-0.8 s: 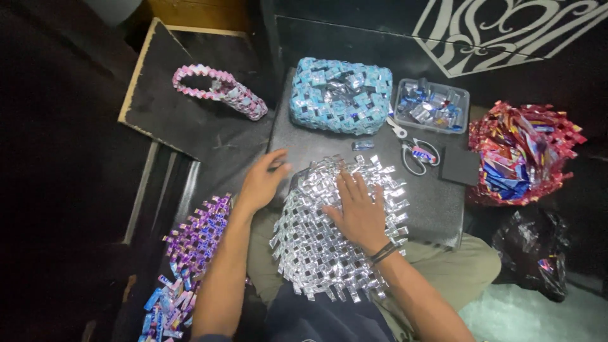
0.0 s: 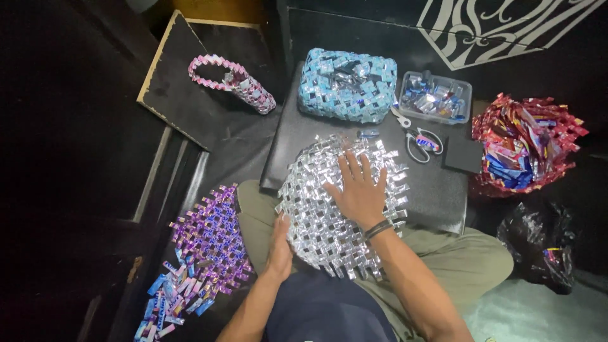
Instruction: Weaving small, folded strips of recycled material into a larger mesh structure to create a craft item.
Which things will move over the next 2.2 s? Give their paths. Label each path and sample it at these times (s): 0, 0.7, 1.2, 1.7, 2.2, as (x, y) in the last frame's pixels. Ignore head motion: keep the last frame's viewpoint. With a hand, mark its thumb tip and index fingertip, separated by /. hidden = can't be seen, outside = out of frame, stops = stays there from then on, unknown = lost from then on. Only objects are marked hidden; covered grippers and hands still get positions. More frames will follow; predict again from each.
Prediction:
silver woven mesh: (342, 206) (351, 214) (354, 213) (350, 207) (355, 203)
left hand: (290, 220)/(288, 209) (306, 238)/(289, 225) (321, 152)/(305, 143) (320, 146)/(321, 148) (337, 141)/(343, 137)
right hand: (325, 185)/(342, 161) (330, 202)/(340, 177) (330, 190)/(342, 176) (327, 177)/(332, 157) (325, 179)/(332, 158)

